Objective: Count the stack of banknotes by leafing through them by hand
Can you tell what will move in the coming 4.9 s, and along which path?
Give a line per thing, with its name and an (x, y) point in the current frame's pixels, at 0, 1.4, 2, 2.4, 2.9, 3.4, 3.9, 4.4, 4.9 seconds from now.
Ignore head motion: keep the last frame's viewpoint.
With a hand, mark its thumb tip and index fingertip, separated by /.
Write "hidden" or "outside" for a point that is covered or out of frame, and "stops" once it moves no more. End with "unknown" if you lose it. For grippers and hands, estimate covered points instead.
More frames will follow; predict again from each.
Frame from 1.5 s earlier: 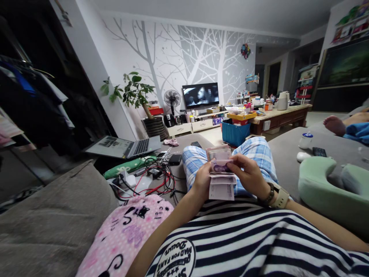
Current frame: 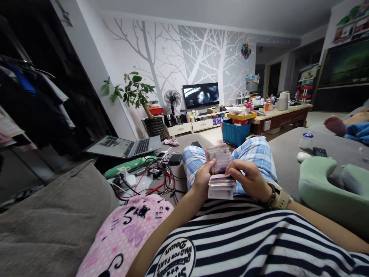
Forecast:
right hand: (229, 170)/(229, 179) (230, 162)/(237, 170) (231, 163)/(233, 170) (231, 164)/(231, 168) (231, 164)/(232, 169) (232, 164)/(232, 171) (232, 168)/(231, 175) (227, 165)/(237, 170) (231, 163)/(238, 171)

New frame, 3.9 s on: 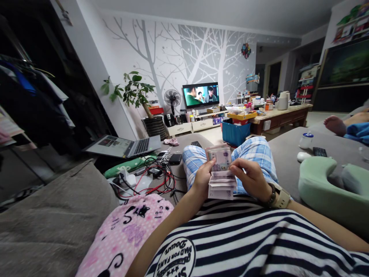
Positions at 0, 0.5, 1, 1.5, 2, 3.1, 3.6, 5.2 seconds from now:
right hand: (232, 167)/(231, 175) (227, 164)/(237, 169) (231, 162)/(238, 171) (230, 166)/(231, 169) (232, 165)/(232, 172) (232, 167)/(230, 174) (228, 164)/(237, 172) (230, 166)/(229, 170)

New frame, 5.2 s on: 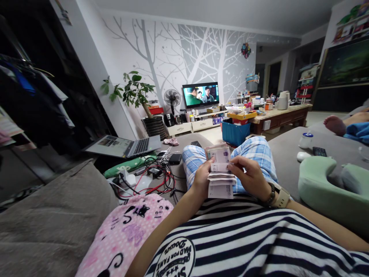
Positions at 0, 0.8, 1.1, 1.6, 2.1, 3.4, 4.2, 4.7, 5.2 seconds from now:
left hand: (217, 155)/(225, 157) (217, 157)/(220, 157) (218, 158)/(218, 158) (219, 158)/(218, 160) (221, 161)/(222, 160) (218, 156)/(222, 158) (217, 158)/(220, 157) stops
right hand: (230, 166)/(229, 170) (230, 168)/(230, 175) (230, 168)/(230, 176) (231, 168)/(229, 177) (229, 161)/(238, 170) (232, 163)/(231, 169) (232, 164)/(233, 171) (232, 164)/(233, 172) (233, 167)/(230, 176)

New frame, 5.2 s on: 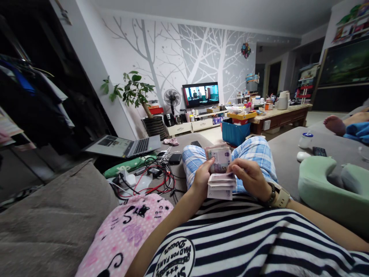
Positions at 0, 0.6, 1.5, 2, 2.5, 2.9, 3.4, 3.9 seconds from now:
right hand: (232, 167)/(230, 176) (229, 163)/(239, 169) (231, 165)/(234, 172) (230, 167)/(230, 172) (230, 172)/(229, 182) (225, 172)/(234, 173) (230, 159)/(236, 162) (232, 160)/(235, 168)

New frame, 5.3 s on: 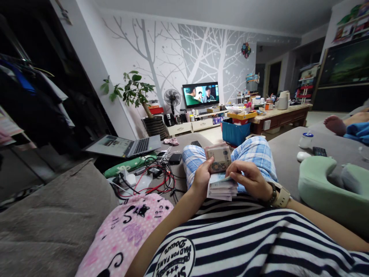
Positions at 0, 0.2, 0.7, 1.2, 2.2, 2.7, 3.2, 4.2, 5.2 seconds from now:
left hand: (216, 155)/(220, 155) (217, 155)/(221, 154) (219, 160)/(221, 158) (221, 162)/(222, 159) (216, 153)/(225, 156) (215, 156)/(219, 154) (216, 156)/(219, 154) (221, 161)/(222, 159) (218, 160)/(223, 162)
right hand: (231, 174)/(230, 181) (230, 176)/(230, 184) (229, 171)/(234, 174) (231, 159)/(236, 166) (233, 166)/(232, 171) (232, 169)/(232, 175) (231, 172)/(231, 181) (232, 159)/(237, 168) (233, 163)/(235, 167)

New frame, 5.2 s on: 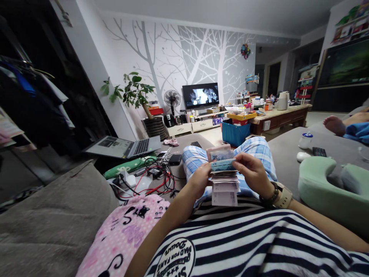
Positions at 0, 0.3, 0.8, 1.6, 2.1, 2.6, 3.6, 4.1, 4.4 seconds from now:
left hand: (217, 160)/(223, 162) (214, 162)/(218, 164) (215, 161)/(219, 167) (214, 154)/(226, 157) (215, 155)/(225, 156) (214, 157)/(215, 159) (216, 158)/(219, 158) stops
right hand: (232, 163)/(234, 167) (231, 164)/(232, 167) (231, 164)/(231, 166) (232, 163)/(231, 166) (230, 171)/(229, 173) (229, 184)/(223, 187) (232, 160)/(236, 168) (228, 170)/(229, 173) (227, 172)/(229, 178)

